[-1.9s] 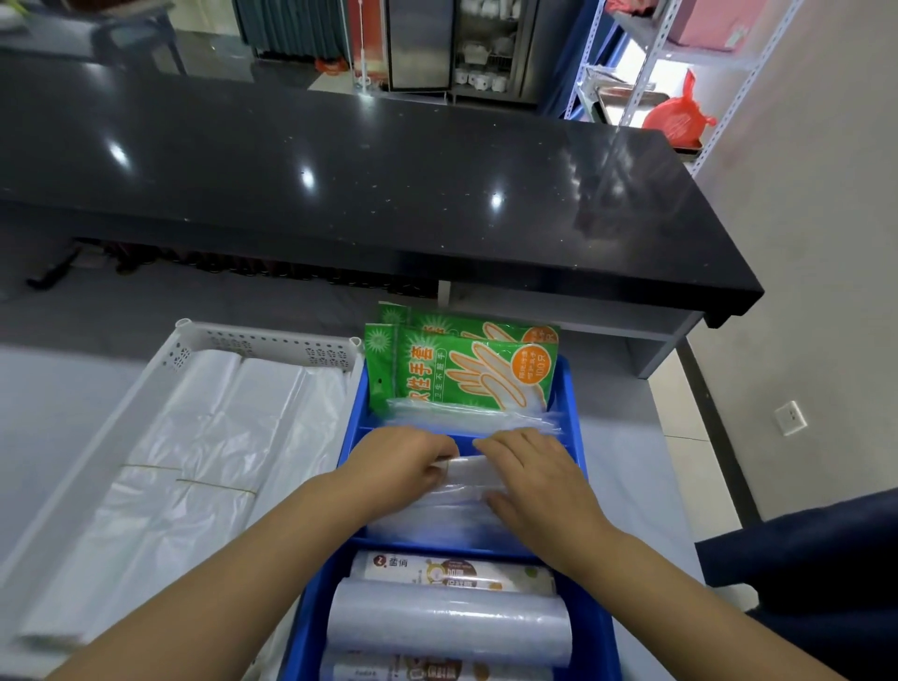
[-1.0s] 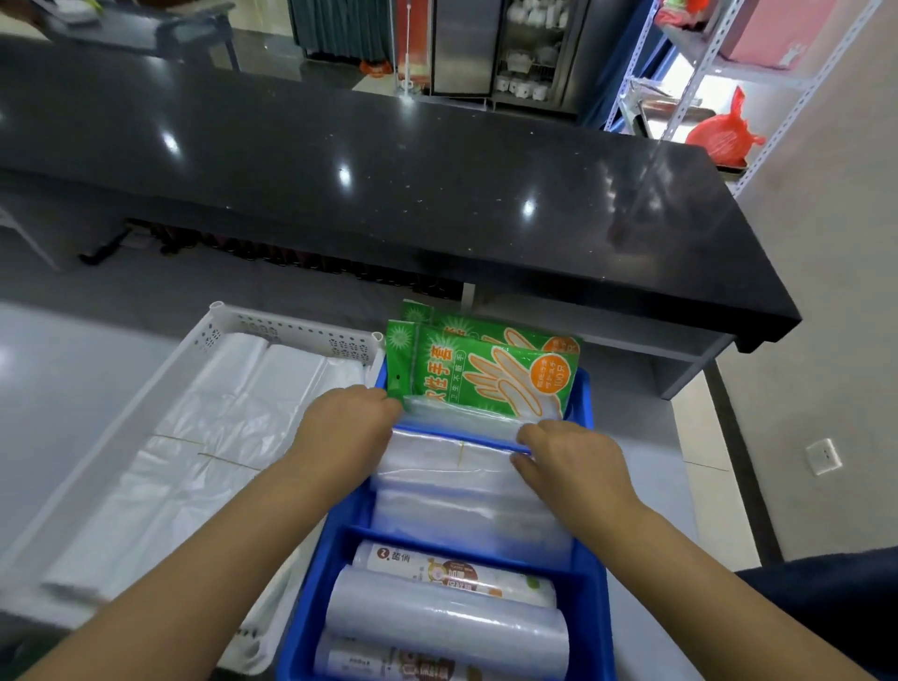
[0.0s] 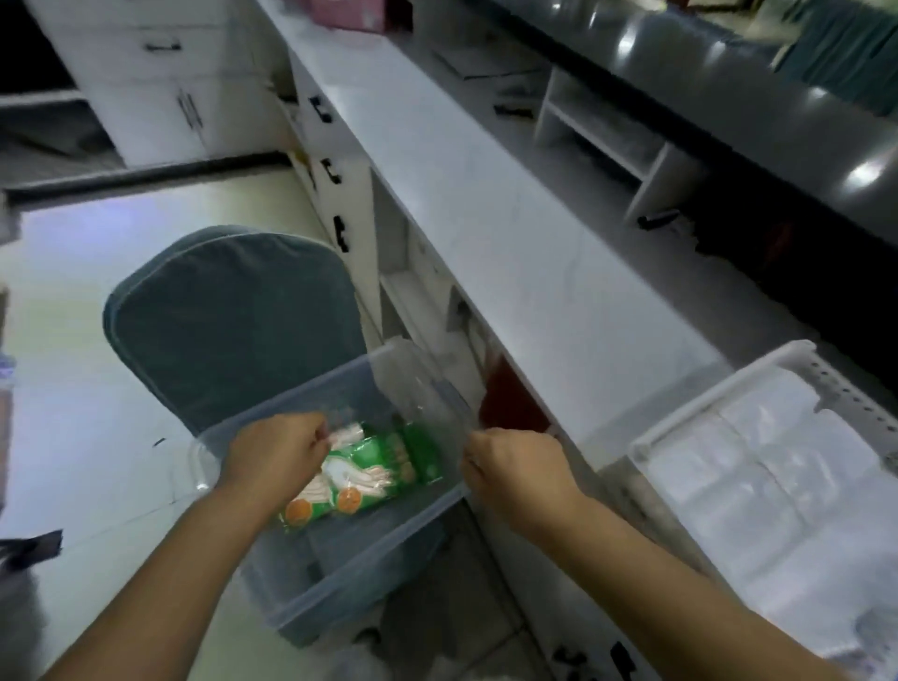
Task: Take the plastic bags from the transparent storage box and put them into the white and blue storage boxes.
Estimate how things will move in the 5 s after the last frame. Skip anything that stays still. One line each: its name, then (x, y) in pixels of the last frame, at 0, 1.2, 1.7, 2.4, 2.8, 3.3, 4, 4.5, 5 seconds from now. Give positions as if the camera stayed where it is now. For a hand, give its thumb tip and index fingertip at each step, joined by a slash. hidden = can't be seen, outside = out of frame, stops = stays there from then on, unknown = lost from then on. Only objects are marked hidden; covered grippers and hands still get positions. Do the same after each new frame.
banded bundle of white plastic bags: hidden hidden hidden (325, 473) (319, 486) (330, 440) (379, 391) (550, 377) outside
green pack of disposable gloves: (326, 480) (326, 480) (323, 481) (345, 480) (348, 499) (350, 491) (319, 429) (357, 423) hidden
green pack of disposable gloves: (382, 470) (382, 470) (379, 486) (393, 499) (388, 519) (400, 522) (396, 503) (396, 503) hidden
left hand: (328, 433)/(325, 437) (300, 508)/(308, 472) (301, 495)/(305, 480) (318, 497)/(323, 490) (323, 520)/(336, 510) (327, 515)/(335, 508) (316, 455)/(316, 432) (530, 391)/(534, 377) outside
right hand: (465, 454)/(482, 466) (390, 468)/(381, 463) (368, 458)/(367, 452) (390, 451)/(369, 453) (337, 484)/(324, 467) (343, 444)/(334, 432) (396, 407)/(400, 399) (543, 408)/(562, 407) outside

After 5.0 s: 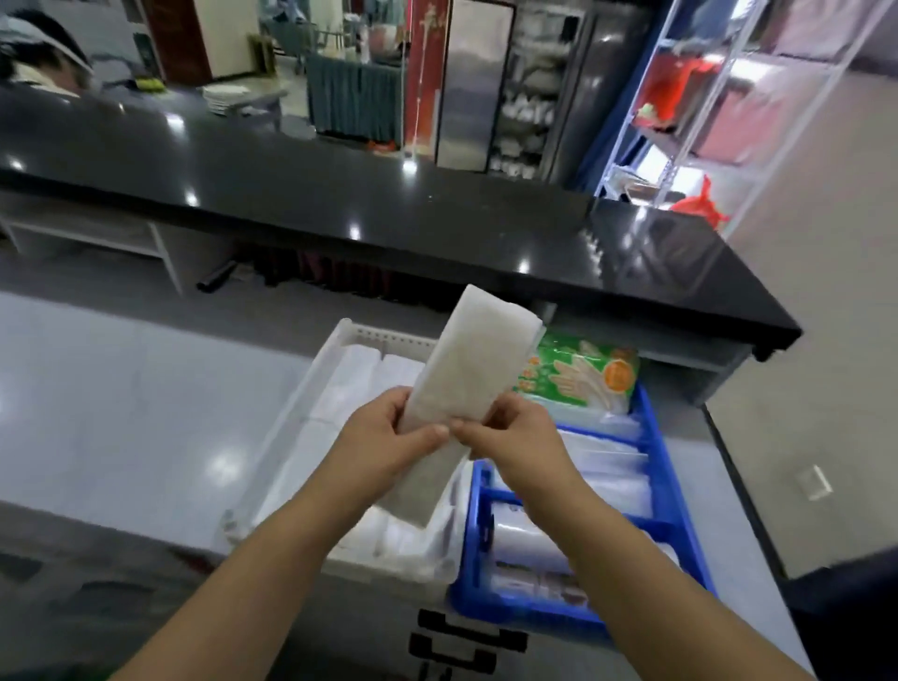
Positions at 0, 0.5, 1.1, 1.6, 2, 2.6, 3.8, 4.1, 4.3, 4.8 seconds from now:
banded bundle of white plastic bags: (452, 400) (525, 354) (567, 426) (564, 468) (555, 465) (561, 467) (561, 460) (558, 459) (547, 455) (571, 459)
folded stack of clear plastic bags: (596, 487) (538, 488) (545, 494) (549, 500) (540, 490) (561, 492) (569, 484) (567, 480) (559, 477) (545, 493)
left hand: (446, 425)/(443, 408) (512, 375)/(511, 371) (544, 416)/(544, 417) (530, 443)/(528, 446) (546, 436)/(542, 430) (545, 478)/(539, 475) (519, 458)/(521, 444) (521, 464)/(532, 442) (503, 457)/(518, 446) (410, 467)/(411, 450)
right hand: (448, 429)/(455, 418) (580, 487)/(578, 460) (597, 498)/(599, 492) (594, 488)/(591, 485) (580, 487)/(577, 485) (592, 482)/(584, 479) (610, 451)/(611, 436) (591, 459)/(587, 447) (584, 449)/(585, 446) (521, 438)/(525, 451)

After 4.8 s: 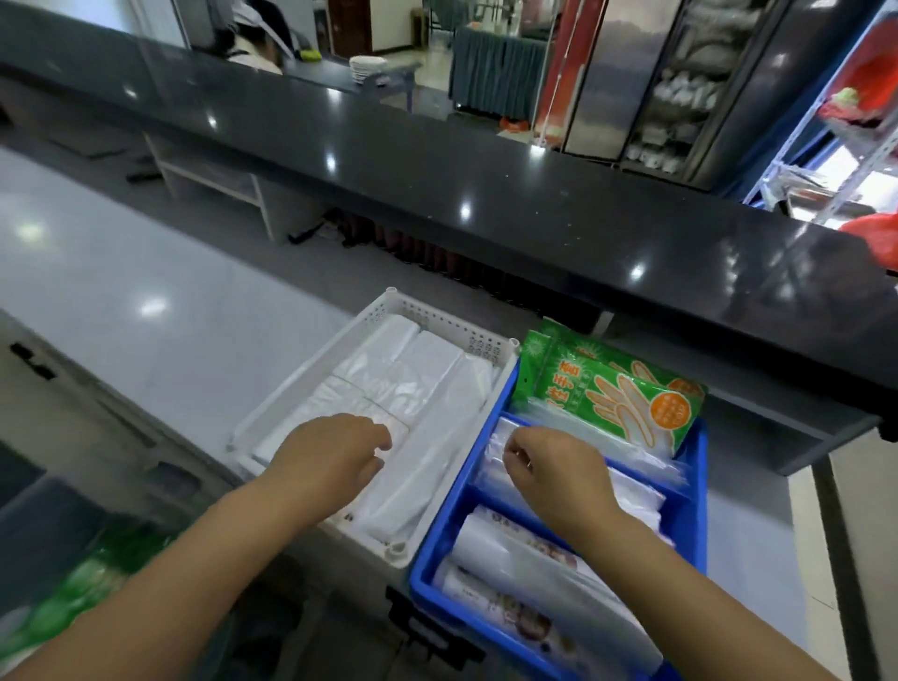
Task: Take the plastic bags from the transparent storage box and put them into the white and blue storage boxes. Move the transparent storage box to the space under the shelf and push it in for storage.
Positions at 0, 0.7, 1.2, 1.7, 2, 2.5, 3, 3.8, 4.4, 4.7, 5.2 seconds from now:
transparent storage box: (77, 576) (77, 576) (77, 576) (12, 652) (22, 665) outside outside outside outside outside outside
green pack of disposable gloves: (63, 604) (63, 604) (63, 604) (31, 610) (47, 614) outside outside outside outside outside (880, 550)
green pack of disposable gloves: (119, 569) (119, 569) (119, 569) (64, 609) (77, 610) outside outside outside outside outside outside
left hand: (387, 445)/(398, 429) outside outside outside outside outside outside outside outside outside outside/(894, 484)
right hand: (513, 448)/(516, 464) (122, 562)/(140, 574) (89, 623)/(99, 636) (36, 672)/(71, 654) outside outside outside unknown

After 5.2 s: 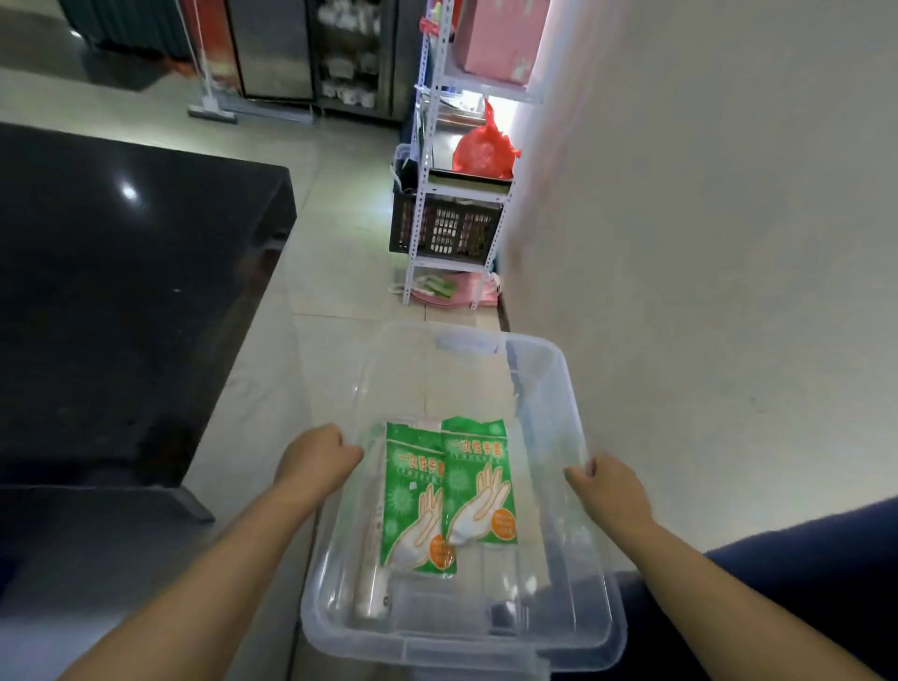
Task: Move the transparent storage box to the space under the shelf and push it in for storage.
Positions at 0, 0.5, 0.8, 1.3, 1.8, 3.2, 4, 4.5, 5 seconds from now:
transparent storage box: (466, 506) (468, 331) (448, 257) (392, 174) (347, 126) (330, 107) (343, 171) stops
green pack of disposable gloves: (417, 498) (434, 341) (420, 269) (369, 189) (327, 141) (319, 120) (336, 182) (339, 190) (339, 190)
green pack of disposable gloves: (478, 482) (473, 337) (450, 267) (397, 193) (351, 148) (339, 130) (354, 189) stops
white labelled roll of bags: (375, 555) (405, 394) (399, 320) (354, 233) (315, 180) (307, 142) (328, 199) stops
left hand: (354, 449)/(339, 463) (385, 303)/(374, 313) (375, 243)/(370, 251) (328, 165)/(328, 165) (292, 117)/(292, 115) (298, 101)/(295, 102) (318, 170)/(317, 172) (322, 163)/(321, 166) (353, 123)/(355, 127)
right hand: (572, 470)/(587, 485) (534, 309)/(547, 314) (499, 238)/(510, 242) (434, 163)/(442, 166) (383, 123)/(389, 124) (358, 114)/(362, 115) (369, 176)/(372, 177) (373, 171)/(375, 174) (389, 129)/(392, 130)

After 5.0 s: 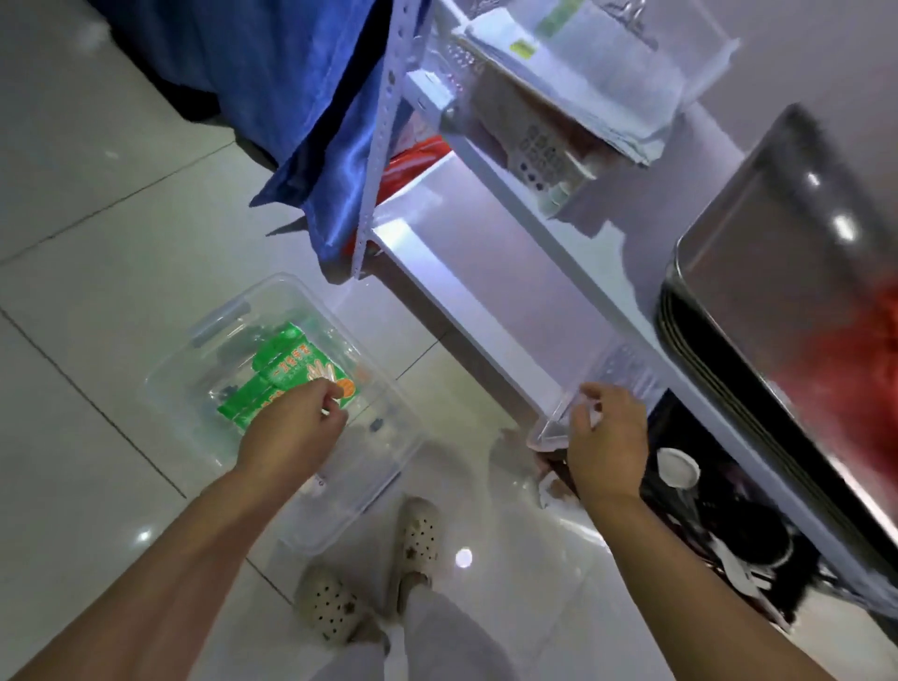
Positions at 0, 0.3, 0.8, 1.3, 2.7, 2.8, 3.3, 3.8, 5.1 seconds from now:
transparent storage box: (288, 414) (288, 414) (288, 414) (288, 414) (288, 414) (288, 414) (312, 410) (312, 409) (490, 355)
transparent box lid: (596, 400) (611, 403) (591, 376) (288, 377) (307, 402) (314, 402) (320, 409) (320, 411) (486, 368)
green pack of disposable gloves: (250, 404) (250, 404) (250, 404) (250, 404) (250, 404) (250, 404) (276, 416) (277, 409) (463, 317)
green pack of disposable gloves: (302, 362) (302, 362) (302, 362) (302, 362) (302, 362) (302, 362) (313, 380) (314, 377) (488, 330)
left hand: (337, 404)/(341, 394) (381, 400)/(383, 390) (360, 359)/(366, 352) (199, 363)/(256, 318) (216, 490)/(253, 473) (227, 492)/(274, 469) (221, 362)/(198, 332) (229, 353)/(225, 348) (427, 239)/(446, 209)
right hand: (584, 402)/(582, 387) (636, 383)/(657, 401) (595, 366)/(583, 394) (303, 468)/(336, 465) (381, 472)/(393, 480) (394, 468)/(403, 476) (406, 465)/(418, 474) (411, 460)/(417, 474) (506, 502)/(513, 493)

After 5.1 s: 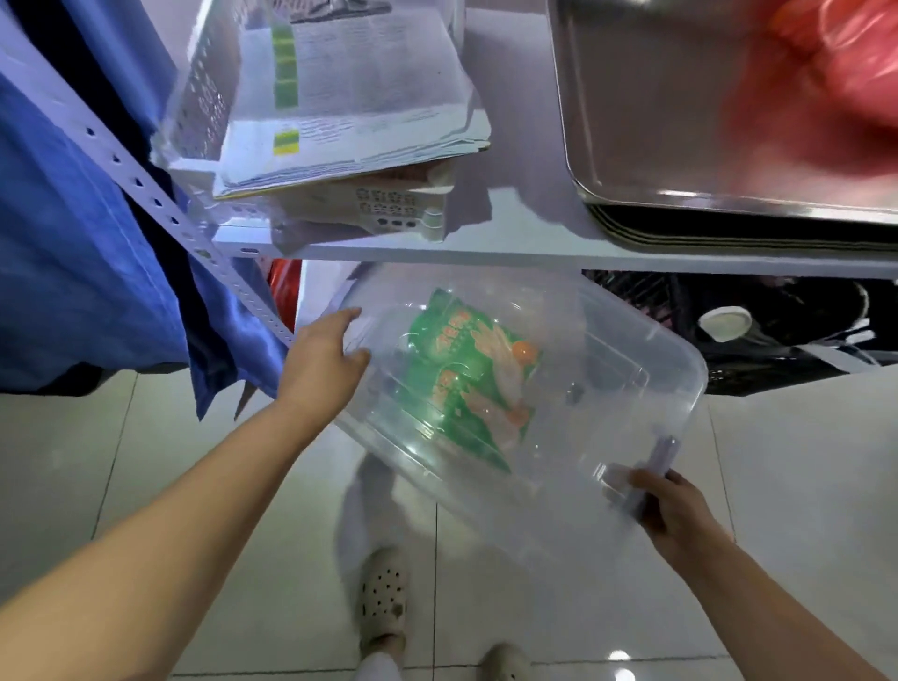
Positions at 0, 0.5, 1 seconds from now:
transparent storage box: (505, 400) (438, 350) (401, 307)
transparent box lid: (508, 400) (448, 359) (418, 320)
green pack of disposable gloves: (460, 414) (393, 357) (376, 306)
green pack of disposable gloves: (474, 348) (430, 315) (425, 290)
left hand: (362, 347)/(352, 305) (380, 420)/(355, 378) (324, 379)/(319, 374)
right hand: (621, 482)/(620, 469) (520, 440)/(528, 436) (406, 380)/(417, 364)

